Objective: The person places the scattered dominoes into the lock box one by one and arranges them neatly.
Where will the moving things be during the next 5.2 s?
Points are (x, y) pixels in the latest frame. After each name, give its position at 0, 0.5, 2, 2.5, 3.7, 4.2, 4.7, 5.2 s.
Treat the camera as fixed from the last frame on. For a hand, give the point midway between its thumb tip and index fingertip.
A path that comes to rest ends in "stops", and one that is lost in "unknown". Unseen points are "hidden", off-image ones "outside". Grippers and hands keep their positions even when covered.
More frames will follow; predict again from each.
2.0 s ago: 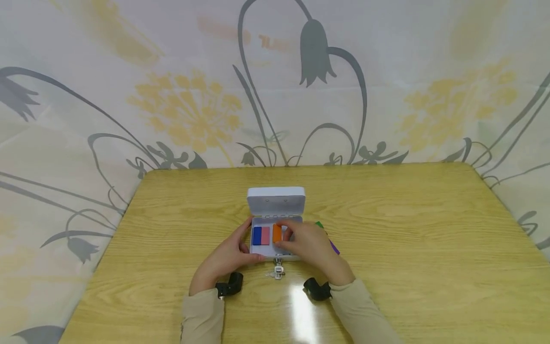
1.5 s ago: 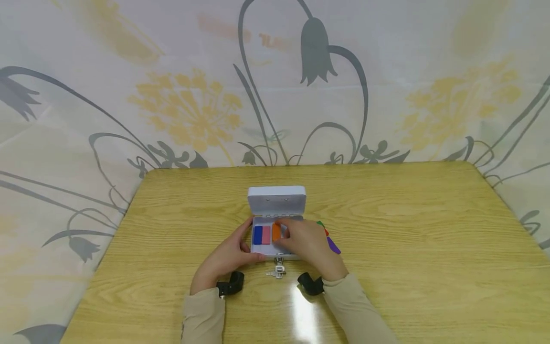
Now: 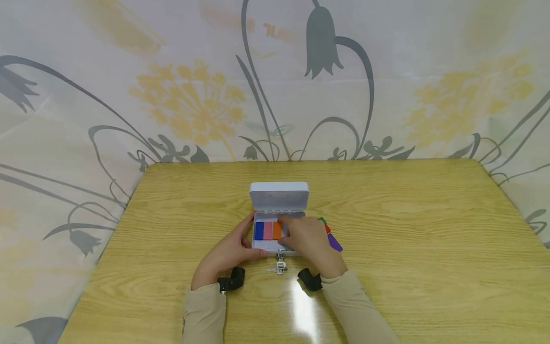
right hand: (282, 232) (281, 232) (281, 233) (277, 232) (312, 213) (322, 223) (334, 234) (335, 239)

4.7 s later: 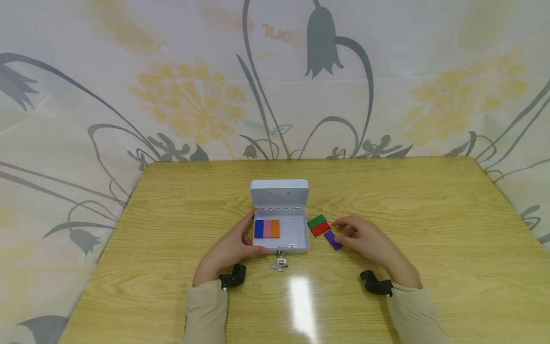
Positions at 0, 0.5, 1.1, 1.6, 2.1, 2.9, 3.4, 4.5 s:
purple domino: (333, 240) (333, 240) (333, 240) (334, 241) (334, 242) (334, 237) (329, 235) (314, 226)
right hand: (334, 231) (335, 236) (333, 240) (334, 242) (334, 243) (334, 238) (328, 236) (315, 227)

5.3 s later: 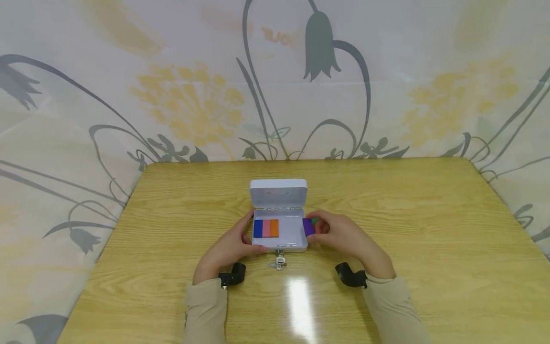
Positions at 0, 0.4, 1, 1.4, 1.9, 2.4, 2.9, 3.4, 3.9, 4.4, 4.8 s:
purple domino: (308, 226) (296, 222) (286, 222) (283, 222) (282, 225) stops
right hand: (309, 229) (296, 224) (286, 224) (284, 226) (284, 227) (284, 227) (284, 227) (283, 227) (282, 223) (288, 218) (293, 215)

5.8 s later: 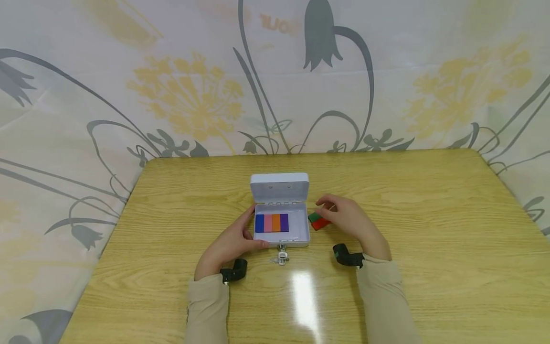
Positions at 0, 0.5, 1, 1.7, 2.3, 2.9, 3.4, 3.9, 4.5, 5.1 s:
red domino: (320, 224) (320, 224) (321, 223) (323, 221) (329, 216) (330, 214) (327, 210) (321, 209) (309, 213) (303, 214)
right hand: (317, 207) (323, 210) (322, 215) (320, 216) (327, 213) (330, 215) (326, 212) (319, 210) (309, 214) (303, 215)

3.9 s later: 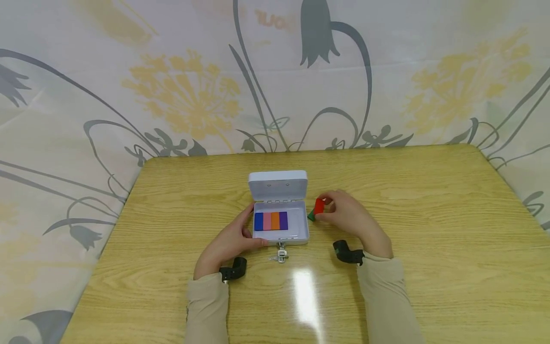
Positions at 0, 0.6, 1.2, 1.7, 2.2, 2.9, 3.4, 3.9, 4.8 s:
red domino: (319, 206) (307, 211) (301, 212) (296, 214) (294, 216) stops
right hand: (318, 208) (307, 212) (302, 213) (297, 215) (294, 216) (293, 218) (293, 218) (292, 220) (301, 210)

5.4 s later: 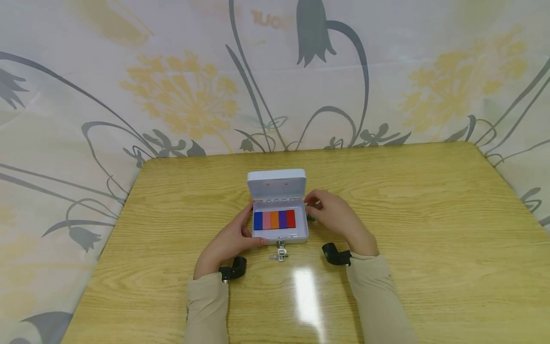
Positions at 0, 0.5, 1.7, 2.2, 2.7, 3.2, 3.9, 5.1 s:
green domino: (311, 218) (311, 218) (313, 212) (313, 211) (313, 210) (312, 205) (314, 203) (300, 210)

